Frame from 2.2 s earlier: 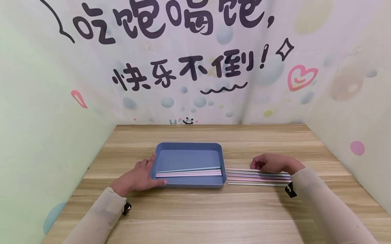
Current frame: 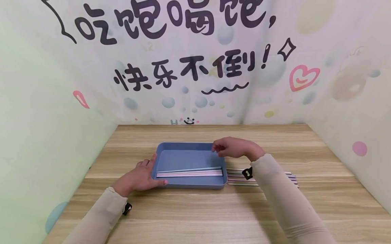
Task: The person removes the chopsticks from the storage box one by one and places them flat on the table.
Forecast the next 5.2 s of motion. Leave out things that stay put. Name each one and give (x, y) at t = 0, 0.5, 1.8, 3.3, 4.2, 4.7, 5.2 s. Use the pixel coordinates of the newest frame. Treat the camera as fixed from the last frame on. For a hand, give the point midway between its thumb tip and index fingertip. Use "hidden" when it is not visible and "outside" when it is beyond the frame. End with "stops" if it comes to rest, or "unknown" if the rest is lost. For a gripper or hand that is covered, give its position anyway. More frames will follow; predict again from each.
light blue chopstick: (189, 169) (189, 169) (189, 169) (189, 168) (189, 168) (189, 163) (190, 156)
right hand: (215, 154) (205, 155) (191, 165) (190, 168) (190, 168) (190, 163) (192, 157)

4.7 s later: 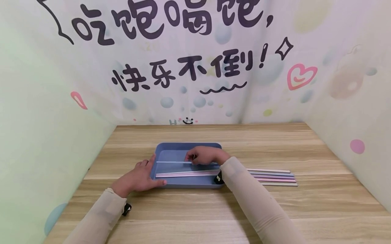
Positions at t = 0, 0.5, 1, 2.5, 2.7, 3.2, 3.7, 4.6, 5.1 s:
light blue chopstick: (188, 163) (189, 156) (196, 153) (243, 159) (249, 160) (259, 163) (257, 165) stops
right hand: (189, 163) (191, 157) (197, 154) (243, 160) (249, 161) (260, 164) (257, 166) stops

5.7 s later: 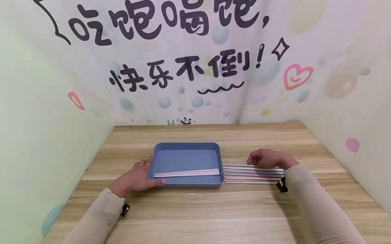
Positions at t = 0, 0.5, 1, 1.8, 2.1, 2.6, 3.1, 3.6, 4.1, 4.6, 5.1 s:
right hand: (253, 165) (247, 160) (237, 157) (215, 154) (207, 156) (196, 157) (189, 162) (187, 168) stops

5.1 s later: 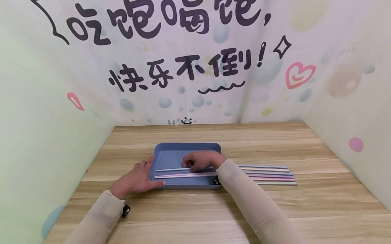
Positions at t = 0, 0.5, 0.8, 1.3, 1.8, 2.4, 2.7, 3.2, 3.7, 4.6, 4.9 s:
pale green chopstick: (187, 169) (187, 168) (187, 166) (187, 163) (187, 161) (190, 158) (193, 157) (201, 159) (215, 160) (239, 163) (244, 162)
right hand: (188, 170) (188, 168) (187, 166) (188, 162) (190, 160) (192, 158) (195, 157) (204, 159) (216, 161) (240, 164) (245, 163)

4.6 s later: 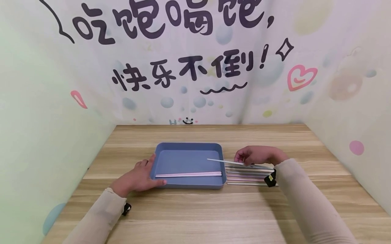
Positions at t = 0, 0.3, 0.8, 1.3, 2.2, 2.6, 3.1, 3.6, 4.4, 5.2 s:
pale green chopstick: (241, 163) (245, 163) (252, 162) (256, 162) stops
right hand: (241, 165) (246, 164) (253, 164) (258, 163) (255, 164) (255, 164) (255, 164) (256, 163) (254, 162) (230, 156)

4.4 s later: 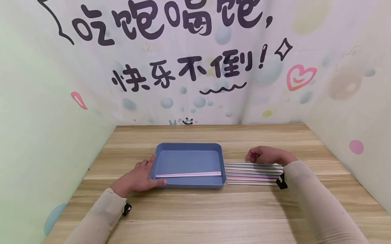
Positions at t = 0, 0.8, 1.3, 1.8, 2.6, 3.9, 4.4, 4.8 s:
pink chopstick: (188, 174) (188, 174) (188, 174) (188, 174) (188, 174) (188, 171) (188, 171) (188, 166)
right hand: (253, 162) (230, 156) (210, 158) (198, 160) (189, 171) (188, 172) (188, 172) (188, 167)

